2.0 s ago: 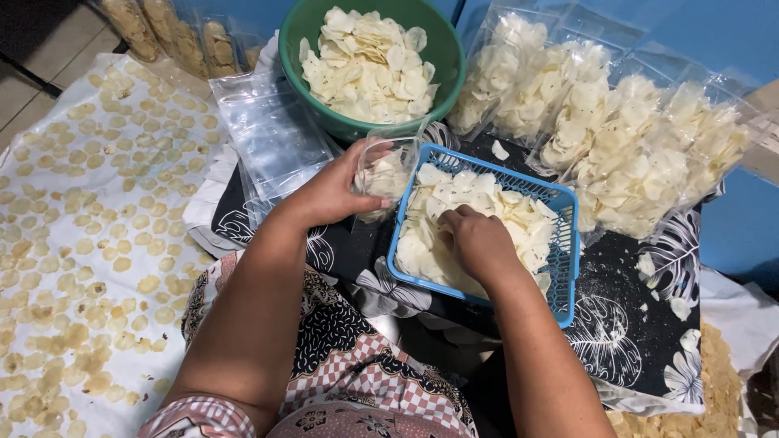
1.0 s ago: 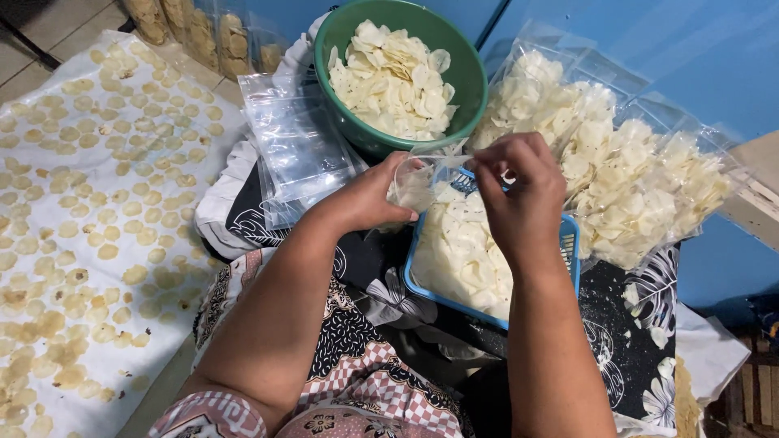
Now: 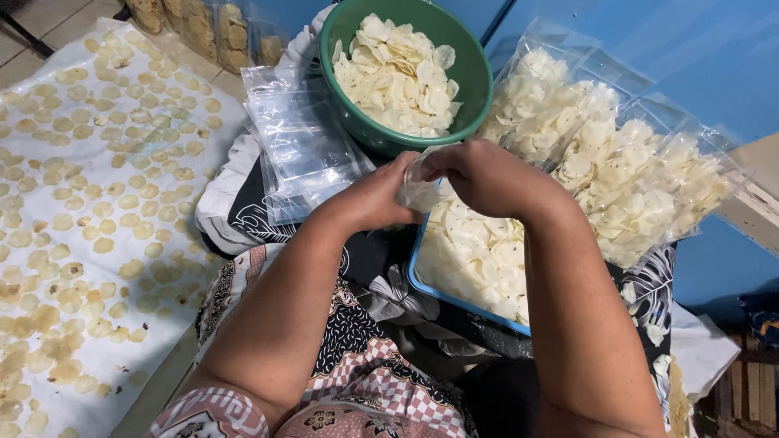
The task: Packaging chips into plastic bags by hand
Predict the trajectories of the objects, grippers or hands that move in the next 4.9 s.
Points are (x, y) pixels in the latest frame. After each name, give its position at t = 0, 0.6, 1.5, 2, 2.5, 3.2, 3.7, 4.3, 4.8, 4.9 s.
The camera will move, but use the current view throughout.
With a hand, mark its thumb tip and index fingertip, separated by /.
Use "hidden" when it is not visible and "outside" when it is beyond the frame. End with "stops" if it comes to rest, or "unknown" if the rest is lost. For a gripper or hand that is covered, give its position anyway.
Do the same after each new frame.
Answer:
right hand: (450, 171)/(423, 179) (436, 182)/(435, 194) (500, 227)/(496, 207) (502, 215)/(500, 206) (475, 157)/(464, 147) (472, 175)/(441, 177) (479, 252)/(468, 236) (486, 227)/(477, 224) (474, 168)/(472, 167) (461, 175)/(463, 176)

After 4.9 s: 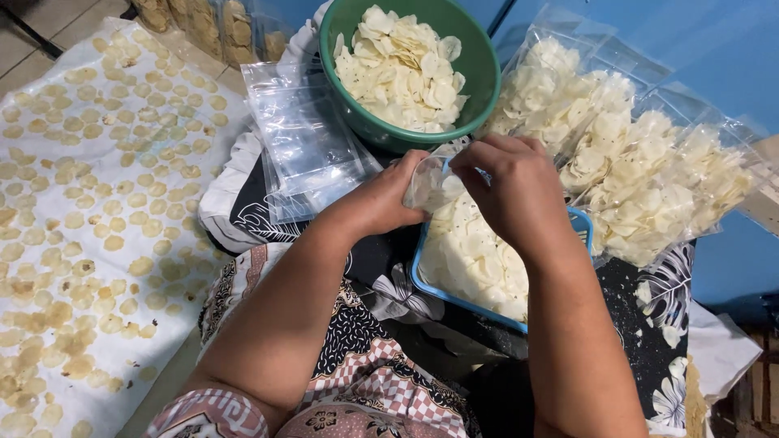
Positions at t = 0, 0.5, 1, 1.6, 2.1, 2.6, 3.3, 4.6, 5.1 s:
right hand: (462, 172)/(464, 174) (453, 176)/(442, 185) (458, 174)/(440, 185) (425, 226)/(452, 223) (416, 221)/(440, 212) (414, 212)/(418, 210) (450, 269)/(457, 244) (474, 158)/(462, 147) (517, 210)/(508, 200)

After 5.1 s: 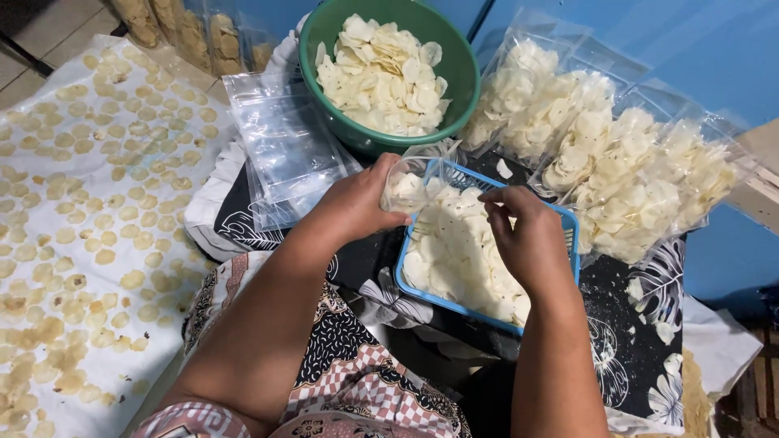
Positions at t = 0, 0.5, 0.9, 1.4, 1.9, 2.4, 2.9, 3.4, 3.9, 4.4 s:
clear plastic bag of chips: (409, 185) (421, 201) (422, 201) (420, 202) (409, 176) (406, 173) (414, 181) (414, 182) (412, 185) (413, 178)
left hand: (405, 220)/(398, 167) (410, 234)/(414, 180) (408, 233)/(414, 182) (407, 233)/(415, 181) (406, 211)/(401, 156) (406, 209)/(401, 154) (407, 215)/(398, 163) stops
right hand: (495, 212)/(486, 202) (438, 228)/(438, 225) (439, 234)/(437, 225) (438, 235)/(428, 220) (501, 215)/(496, 200) (472, 236)/(470, 230) (498, 185)/(499, 179) (435, 165)/(423, 170) (436, 183)/(415, 187) (466, 214)/(457, 205)

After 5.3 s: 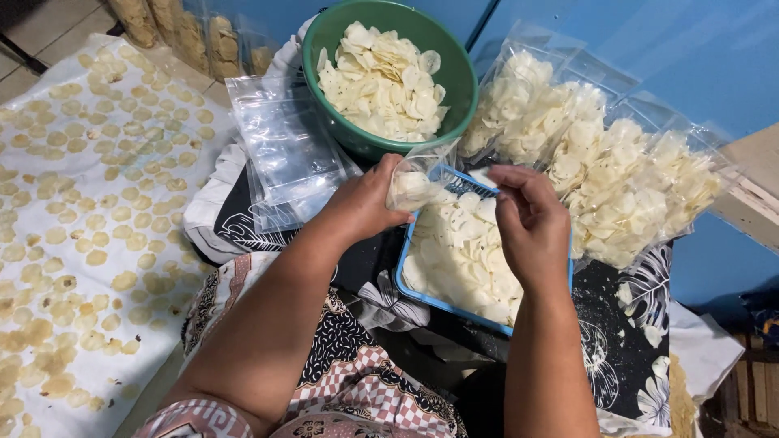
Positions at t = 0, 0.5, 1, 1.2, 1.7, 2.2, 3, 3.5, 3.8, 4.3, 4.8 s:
thin pale chip: hidden hidden hidden hidden hidden hidden (464, 163) (409, 175) (403, 182) hidden hidden
right hand: (504, 198)/(492, 177) (388, 193)/(410, 185) (397, 221)/(408, 198) (409, 210)/(412, 195) (500, 228)/(497, 225) (500, 263)/(507, 250) (478, 172)/(485, 161) (425, 180)/(425, 170) (420, 172)/(419, 172) (405, 234)/(402, 210) (493, 174)/(487, 167)

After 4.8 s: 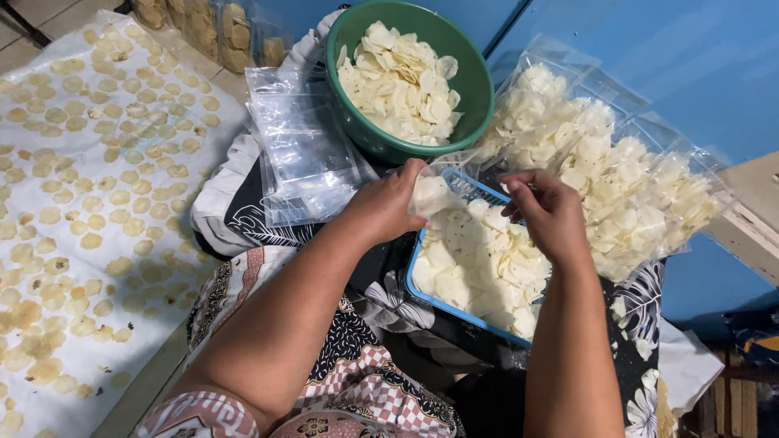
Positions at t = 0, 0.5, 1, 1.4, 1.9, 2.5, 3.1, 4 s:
thin pale chip: hidden hidden (515, 178) (451, 177) (439, 184) hidden hidden hidden
right hand: (513, 185)/(506, 177) (498, 227)/(498, 215) (531, 188)/(534, 181) (468, 158)/(466, 169) (459, 177)/(465, 195) (430, 226)/(436, 202) (486, 220)/(484, 215) (504, 178)/(505, 148)

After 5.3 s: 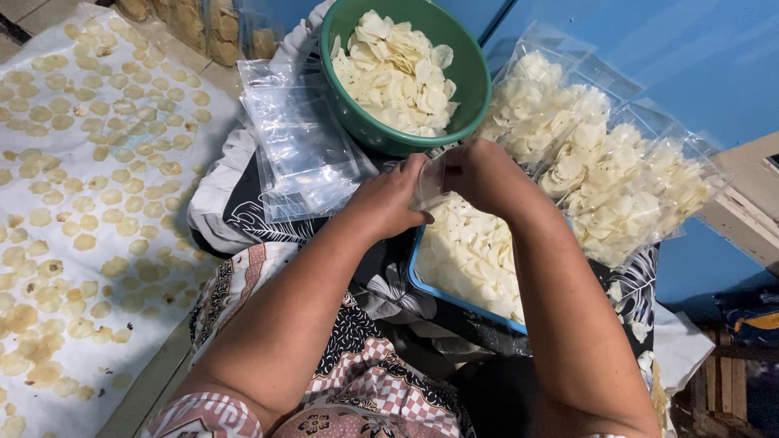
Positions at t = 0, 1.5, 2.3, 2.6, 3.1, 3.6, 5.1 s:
clear plastic bag of chips: (431, 184) (397, 157) (409, 186) (417, 182) stops
thin pale chip: hidden hidden (499, 206) (452, 171) hidden hidden hidden
left hand: (422, 216)/(421, 166) (388, 128)/(386, 112) (413, 219)/(417, 164) (413, 219)/(415, 164) (415, 221)/(415, 163) (415, 214)/(412, 160) (416, 217)/(410, 168)
right hand: (446, 182)/(442, 185) (455, 233)/(449, 203) (516, 214)/(518, 208) (472, 170)/(470, 161) (432, 176)/(444, 186) (487, 181)/(475, 152) (458, 168)/(452, 161)

